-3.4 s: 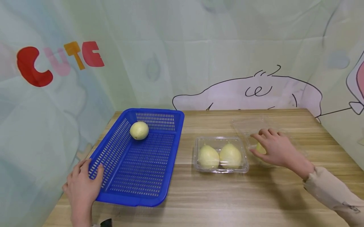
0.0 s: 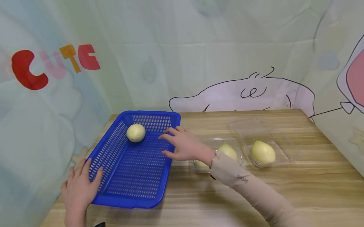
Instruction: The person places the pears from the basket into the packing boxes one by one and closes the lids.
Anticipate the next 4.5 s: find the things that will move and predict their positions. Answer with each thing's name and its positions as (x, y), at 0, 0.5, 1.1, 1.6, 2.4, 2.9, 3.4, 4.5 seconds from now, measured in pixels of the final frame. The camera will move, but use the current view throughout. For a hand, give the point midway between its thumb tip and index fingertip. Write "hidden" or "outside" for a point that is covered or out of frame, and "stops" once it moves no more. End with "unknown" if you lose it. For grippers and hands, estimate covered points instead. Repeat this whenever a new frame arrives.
right hand: (155, 145) (147, 143) (138, 137) (128, 136) (123, 134) (126, 132) (126, 127) (114, 129)

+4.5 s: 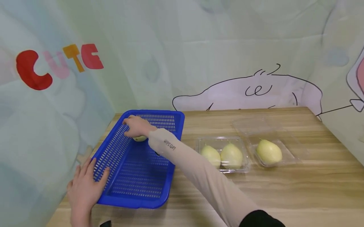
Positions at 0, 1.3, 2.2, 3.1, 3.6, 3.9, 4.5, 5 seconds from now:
pale yellow pear: (139, 132) (138, 133) (137, 137) (138, 142) (138, 142) (137, 142) (134, 140) (131, 139)
right hand: (118, 129) (127, 134) (128, 136) (129, 142) (128, 142) (127, 141) (125, 139) (122, 139)

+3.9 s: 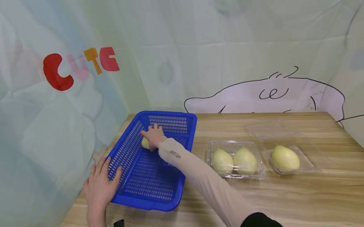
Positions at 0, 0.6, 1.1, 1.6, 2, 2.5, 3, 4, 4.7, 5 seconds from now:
pale yellow pear: (150, 142) (147, 140) (144, 139) (142, 139) (142, 139) (146, 138) (153, 137) (169, 135) (181, 134) (188, 134)
right hand: (140, 141) (138, 139) (136, 138) (134, 138) (134, 139) (137, 139) (144, 139) (161, 138) (173, 136) (180, 136)

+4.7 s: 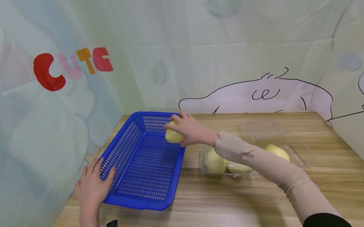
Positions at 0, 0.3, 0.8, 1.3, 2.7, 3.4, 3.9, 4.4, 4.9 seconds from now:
pale yellow pear: (175, 134) (182, 134) (194, 135) (207, 136) (243, 138) (260, 142) (276, 143) (287, 144) (291, 144)
right hand: (167, 136) (173, 136) (185, 138) (198, 139) (233, 140) (249, 144) (263, 144) (275, 144) (278, 142)

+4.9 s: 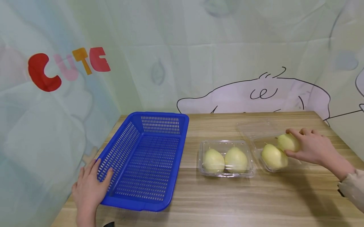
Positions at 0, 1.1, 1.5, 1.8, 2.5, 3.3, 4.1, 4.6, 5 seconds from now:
pale yellow pear: (289, 143) (292, 147) (292, 149) (292, 150) (291, 150) (290, 152) stops

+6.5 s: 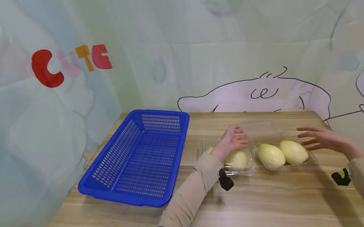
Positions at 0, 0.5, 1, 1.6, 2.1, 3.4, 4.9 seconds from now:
clear plastic clamshell box: (278, 146) (278, 145) (279, 144) (279, 143) (279, 143) (281, 142) (284, 150)
left hand: (234, 129) (238, 125) (236, 123) (235, 124) (233, 125) (238, 122) (251, 136)
right hand: (288, 131) (289, 127) (289, 124) (289, 123) (291, 122) (295, 121) (308, 139)

